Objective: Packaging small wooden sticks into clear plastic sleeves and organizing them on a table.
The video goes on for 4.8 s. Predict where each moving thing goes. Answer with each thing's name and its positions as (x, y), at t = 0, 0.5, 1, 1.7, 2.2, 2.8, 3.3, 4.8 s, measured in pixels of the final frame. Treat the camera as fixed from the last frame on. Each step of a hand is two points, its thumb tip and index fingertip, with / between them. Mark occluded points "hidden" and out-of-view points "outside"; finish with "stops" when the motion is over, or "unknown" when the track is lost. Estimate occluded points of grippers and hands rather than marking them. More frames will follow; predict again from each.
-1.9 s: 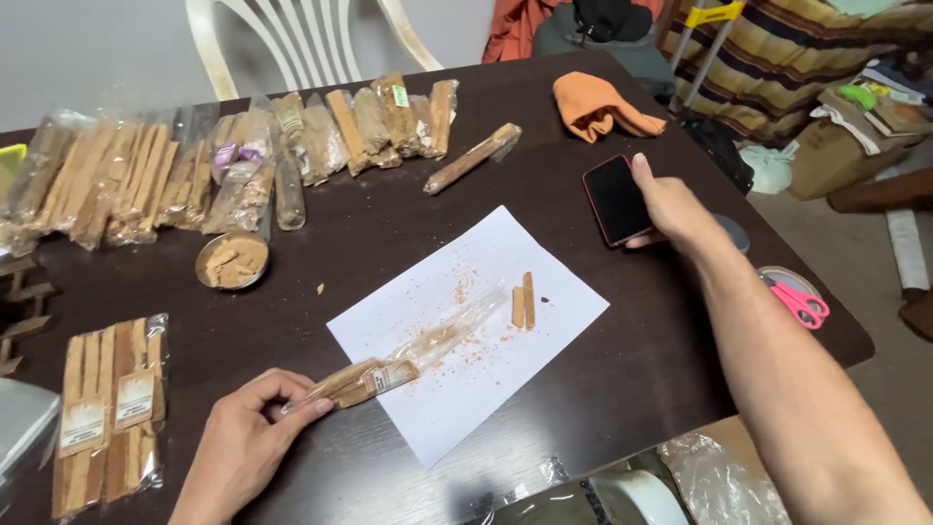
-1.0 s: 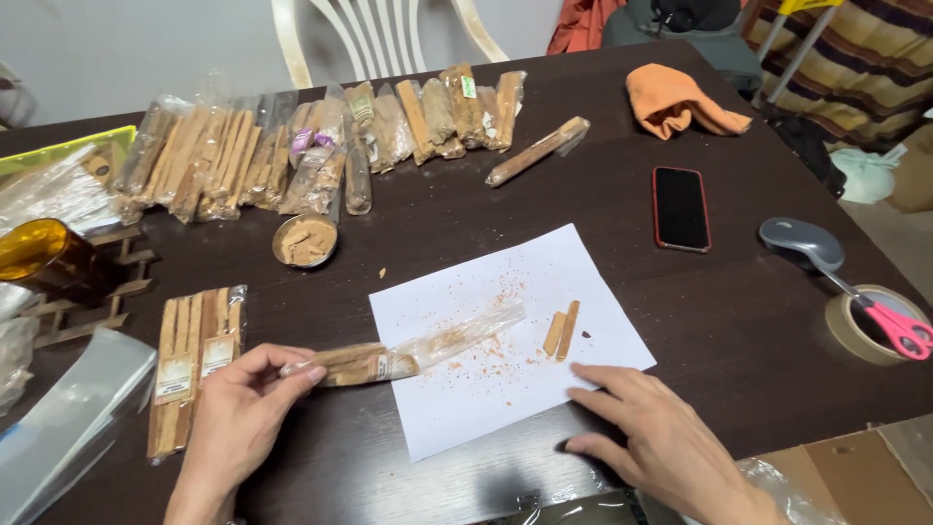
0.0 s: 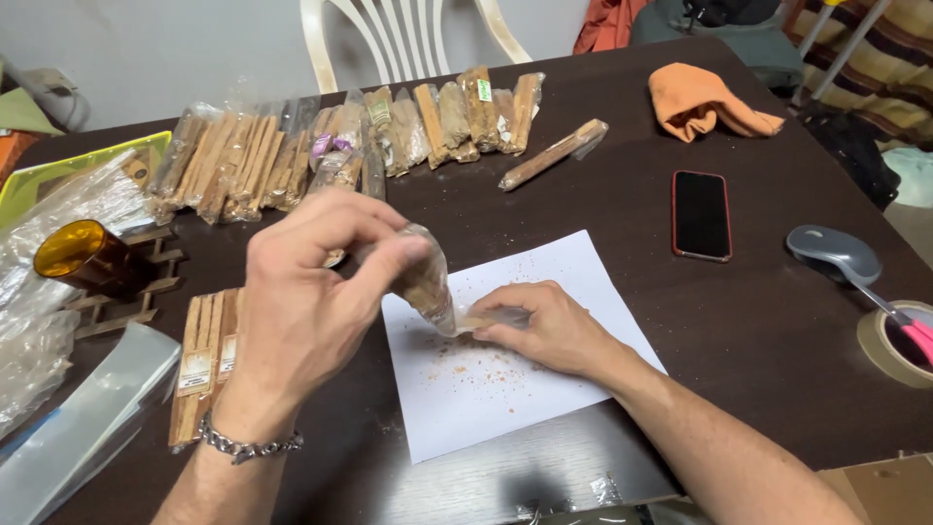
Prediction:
clear plastic stick sleeve with label: (430, 284) (430, 246) (458, 242) (498, 244) (510, 240) (509, 252) (496, 233) (485, 244)
left hand: (421, 236)/(404, 263) (388, 161)/(381, 196) (456, 153)/(441, 182) (493, 162)/(478, 189) (526, 222)/(504, 183) (541, 196)/(486, 208) (467, 159)/(449, 163) (450, 184)/(453, 172)
right hand: (475, 335)/(470, 319) (491, 326)/(497, 326) (487, 354)/(475, 276) (493, 340)/(480, 266) (521, 290)/(492, 271) (511, 300)/(507, 264) (506, 311)/(505, 248) (510, 280)/(501, 288)

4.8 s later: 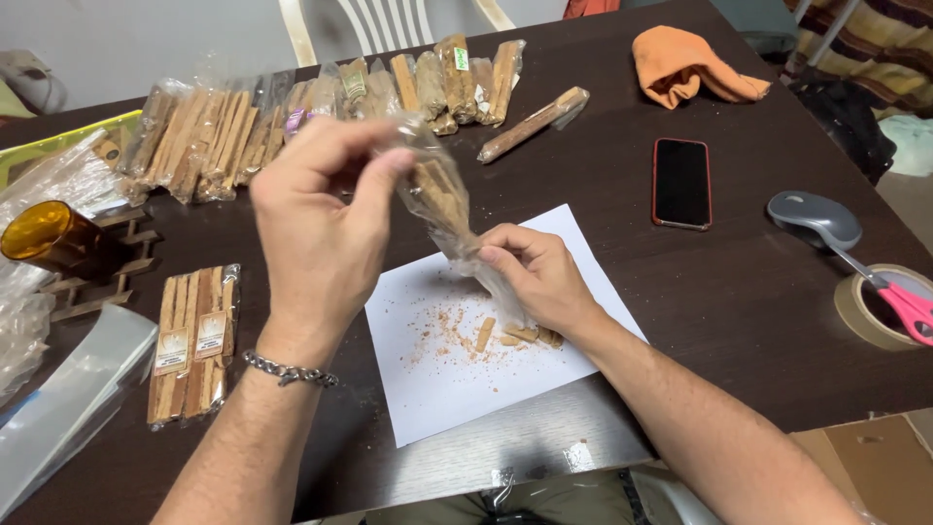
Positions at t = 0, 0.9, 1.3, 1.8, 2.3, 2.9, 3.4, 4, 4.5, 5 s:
clear plastic stick sleeve with label: (449, 211) (462, 201) (470, 190) (486, 205) (491, 210) (494, 186) (487, 187) (487, 206) (479, 215) (488, 205)
left hand: (401, 146)/(404, 132) (457, 141)/(395, 56) (487, 233)/(470, 209) (495, 255)/(466, 229) (503, 239)/(489, 216) (515, 268)/(490, 204) (489, 234)/(474, 210) (484, 237)/(474, 214) (489, 230)/(481, 198) (488, 253)/(487, 236)
right hand: (481, 250)/(472, 258) (470, 180)/(472, 177) (484, 169)/(488, 112) (504, 164)/(512, 129) (487, 171)/(498, 161) (497, 96)/(520, 111) (514, 138)/(519, 55) (522, 203)/(518, 181) (495, 199)/(478, 192) (496, 150)/(483, 147)

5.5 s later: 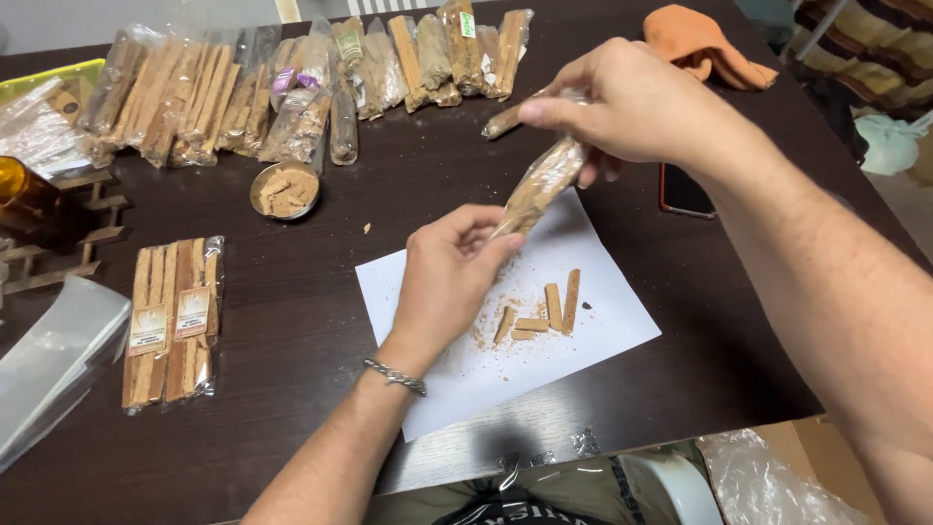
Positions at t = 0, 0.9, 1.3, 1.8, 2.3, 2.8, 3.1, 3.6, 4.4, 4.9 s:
clear plastic stick sleeve with label: (536, 190) (518, 269) (498, 269) (508, 254) (505, 262) (511, 264) (507, 268) (507, 270) (535, 204) (506, 166)
left hand: (521, 238)/(520, 220) (504, 285)/(506, 298) (486, 258)/(481, 245) (506, 259)/(508, 267) (479, 263)/(470, 274) (480, 288)/(471, 281) (459, 285)/(459, 288) (449, 305)/(449, 293) (488, 286)/(425, 190) (520, 267)/(465, 167)
right hand: (520, 115)/(532, 133) (528, 265)/(515, 253) (525, 263)/(519, 265) (526, 263)/(521, 264) (555, 234)/(549, 246) (568, 220)/(567, 231) (567, 221)/(567, 230) (584, 208)/(577, 214) (531, 117)/(529, 67) (509, 108)/(466, 47)

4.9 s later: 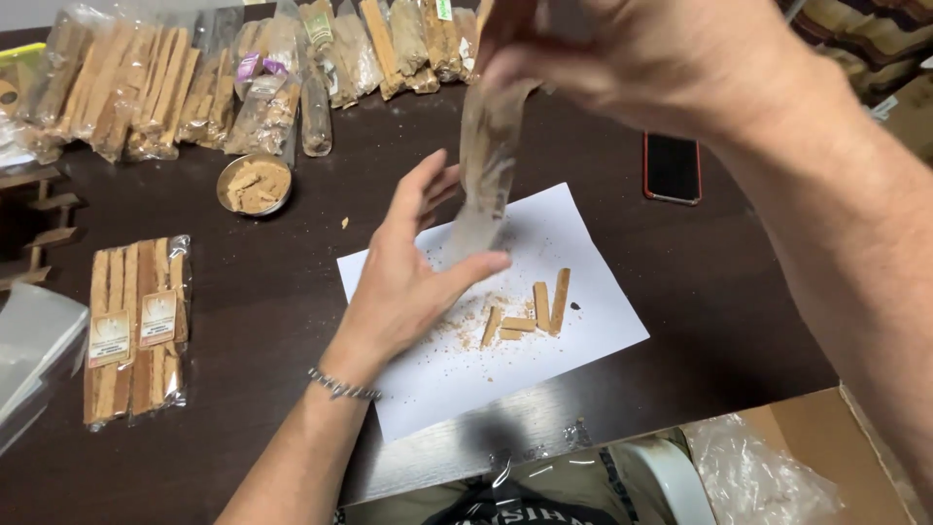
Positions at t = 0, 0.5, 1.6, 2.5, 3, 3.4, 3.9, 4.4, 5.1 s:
clear plastic stick sleeve with label: (490, 153) (441, 136) (253, 339) (484, 263) (449, 272) (449, 264) (442, 257) (445, 263) (437, 256)
left hand: (506, 259)/(446, 155) (474, 146)/(456, 105) (493, 424)/(448, 429) (475, 300)/(468, 232) (428, 284)/(437, 266) (425, 281)/(430, 262) (398, 259)/(366, 234) (393, 270)/(371, 256) (390, 233)/(395, 234)

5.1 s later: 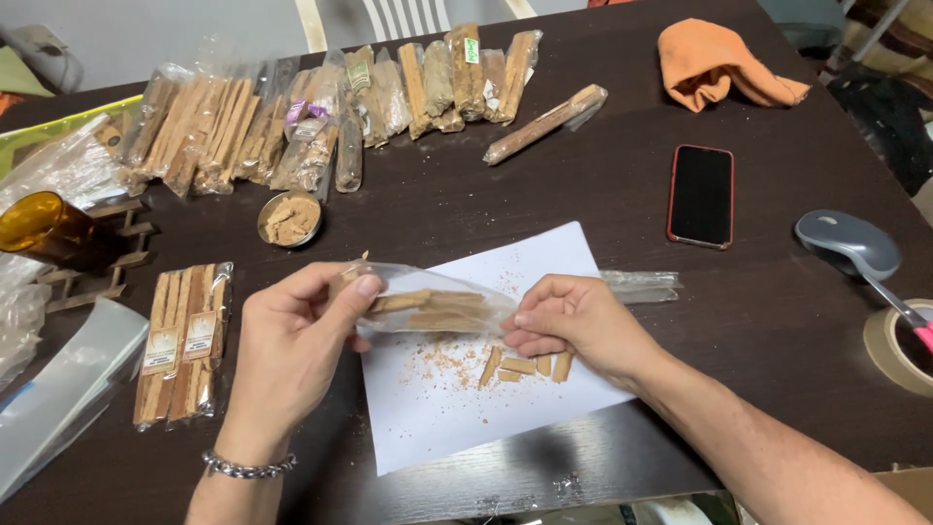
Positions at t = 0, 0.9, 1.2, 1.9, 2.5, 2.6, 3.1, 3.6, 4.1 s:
clear plastic stick sleeve with label: (430, 303) (438, 258) (424, 261) (485, 303) (464, 268) (453, 254) (401, 228) (408, 347) (401, 403)
torn strip of clear plastic: (636, 286) (636, 286) (636, 286) (636, 286) (636, 286) (636, 286) (636, 286) (604, 265) (367, 390)
left hand: (374, 286)/(383, 286) (413, 237)/(404, 219) (401, 252)/(388, 231) (486, 320)/(472, 263) (421, 252)/(425, 246) (398, 233)/(401, 229) (338, 218)/(334, 216) (331, 364)/(316, 348) (321, 473)/(321, 487)
right hand: (517, 322)/(519, 317) (526, 318)/(534, 294) (527, 331)/(530, 282) (495, 325)/(479, 255) (475, 329)/(475, 275) (476, 329)/(474, 274) (505, 334)/(498, 280) (627, 274)/(621, 262) (404, 390)/(395, 384)

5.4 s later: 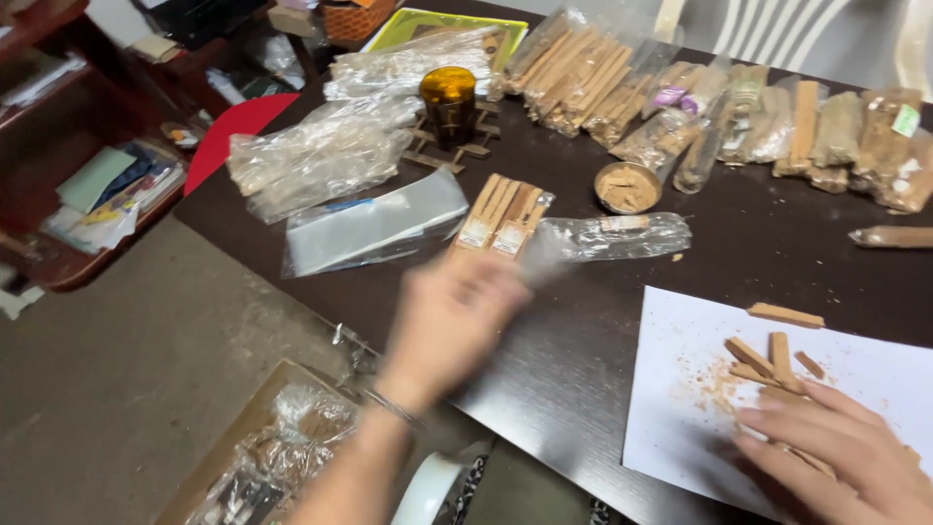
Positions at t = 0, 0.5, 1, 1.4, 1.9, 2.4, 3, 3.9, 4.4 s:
torn strip of clear plastic: (539, 260) (478, 195) hidden hidden hidden hidden hidden hidden hidden
long wooden stick: (912, 504) (912, 504) (912, 504) (912, 504) outside (923, 468) (901, 421) stops
short flat wooden stick: (861, 478) (861, 478) (861, 478) (861, 478) (846, 505) (889, 448) (864, 400) (857, 403) (861, 395)
light wooden stick: (786, 315) (786, 315) (786, 315) (786, 315) (786, 315) (786, 315) (798, 354) (764, 379) (779, 389)
small brown wooden stick: (749, 357) (749, 357) (749, 357) (749, 357) (754, 380) (739, 359) hidden hidden hidden
flat tan wooden stick: (758, 376) (758, 376) (758, 376) (758, 376) (758, 376) (758, 376) (758, 376) (758, 376) (762, 429)
left hand: (516, 291)/(519, 284) (468, 190)/(468, 181) (656, 402)/(661, 378) (693, 347)/(756, 362) (771, 378)/(755, 378) (749, 363)/(760, 353) (798, 347)/(817, 342) (773, 382)/(800, 368) (784, 397)/(817, 378)
right hand: (785, 471)/(734, 435) outside outside outside/(895, 505) outside/(883, 516) (917, 472)/(909, 453) (890, 431)/(894, 407) (909, 444)/(909, 412) (901, 445)/(906, 422)

